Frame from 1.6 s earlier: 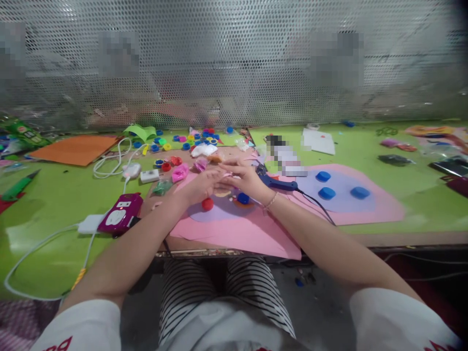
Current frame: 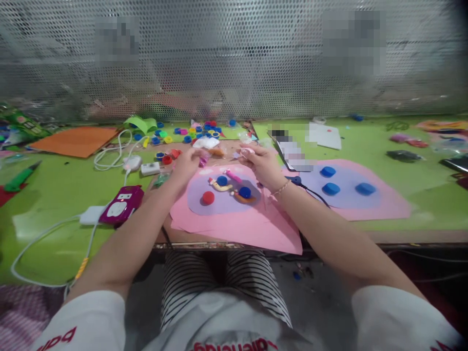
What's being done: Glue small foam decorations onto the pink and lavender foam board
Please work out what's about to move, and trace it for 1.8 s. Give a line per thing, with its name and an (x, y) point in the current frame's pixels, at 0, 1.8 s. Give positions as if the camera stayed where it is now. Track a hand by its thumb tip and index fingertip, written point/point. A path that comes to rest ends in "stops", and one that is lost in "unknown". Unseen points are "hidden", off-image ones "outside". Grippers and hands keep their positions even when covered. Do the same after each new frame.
left hand: (199, 160)/(207, 153) (195, 149)/(198, 138)

